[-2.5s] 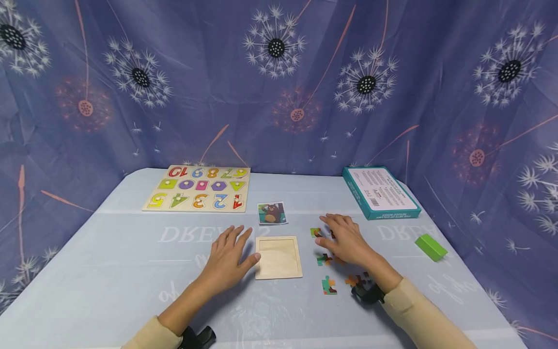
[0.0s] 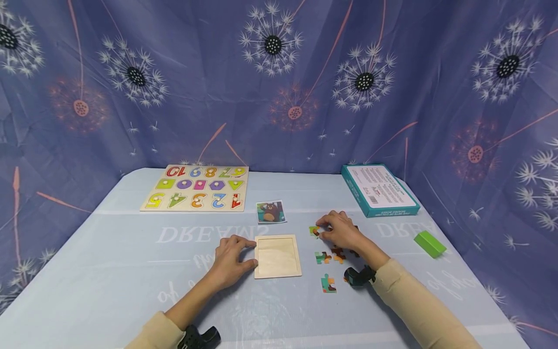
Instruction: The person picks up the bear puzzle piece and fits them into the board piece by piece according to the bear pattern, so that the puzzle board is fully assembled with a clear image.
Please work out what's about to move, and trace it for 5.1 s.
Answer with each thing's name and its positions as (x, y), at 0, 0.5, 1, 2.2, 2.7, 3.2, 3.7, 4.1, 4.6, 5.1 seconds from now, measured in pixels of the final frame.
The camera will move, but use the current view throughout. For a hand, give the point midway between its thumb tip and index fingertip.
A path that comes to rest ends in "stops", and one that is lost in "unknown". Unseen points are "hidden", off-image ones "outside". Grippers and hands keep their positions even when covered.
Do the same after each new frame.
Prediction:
green and brown corner puzzle piece: (315, 231) (315, 231) (315, 231) (298, 228) (281, 234) (272, 238) (266, 242) stops
right hand: (319, 233) (319, 234) (319, 234) (302, 230) (284, 236) (276, 242) (270, 245) stops

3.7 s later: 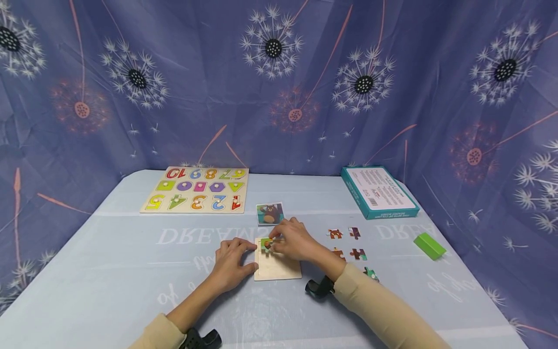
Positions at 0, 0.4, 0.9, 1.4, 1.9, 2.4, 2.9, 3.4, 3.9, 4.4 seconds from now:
right hand: (270, 247) (270, 248) (268, 249) (268, 250) (268, 249) (268, 249) (272, 241) (293, 234) (314, 230) (330, 230)

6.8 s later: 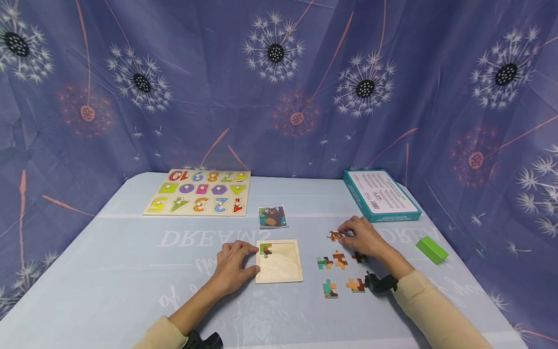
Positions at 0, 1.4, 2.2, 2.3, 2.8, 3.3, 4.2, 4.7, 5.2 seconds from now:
orange-brown bear face puzzle piece: (336, 236) (287, 242) (277, 246) stops
left hand: (257, 263) (257, 263) (257, 263) (258, 263) (258, 263) (258, 261) (271, 249) stops
right hand: (341, 238) (292, 246) (280, 249) stops

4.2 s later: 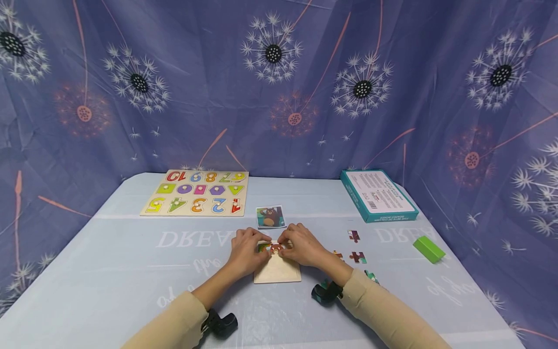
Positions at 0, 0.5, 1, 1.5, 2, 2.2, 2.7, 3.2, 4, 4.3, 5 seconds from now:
right hand: (278, 251) (279, 251) (279, 251) (279, 252) (279, 252) (279, 252) (279, 252) (279, 252) (310, 235) (336, 234) (362, 236)

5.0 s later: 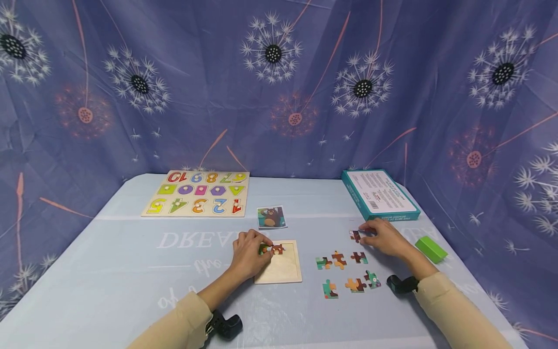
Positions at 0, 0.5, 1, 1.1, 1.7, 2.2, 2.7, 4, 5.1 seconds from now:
dark purple corner puzzle piece: (356, 236) (355, 236) (355, 236) (355, 236) (351, 234) (326, 237) (299, 241) (291, 249) (290, 249)
right hand: (363, 237) (362, 237) (362, 238) (363, 238) (358, 237) (332, 240) (304, 245) (293, 252) (293, 252)

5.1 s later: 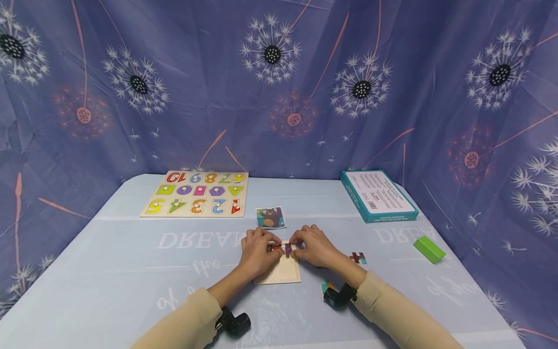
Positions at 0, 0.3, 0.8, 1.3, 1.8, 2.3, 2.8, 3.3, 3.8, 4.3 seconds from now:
left hand: (281, 250) (282, 251) (282, 251) (282, 252) (282, 251) (277, 251) (257, 260) (255, 266) stops
right hand: (292, 252) (292, 252) (292, 252) (290, 252) (291, 252) (290, 252) (290, 252) (291, 252) (296, 247) (314, 252)

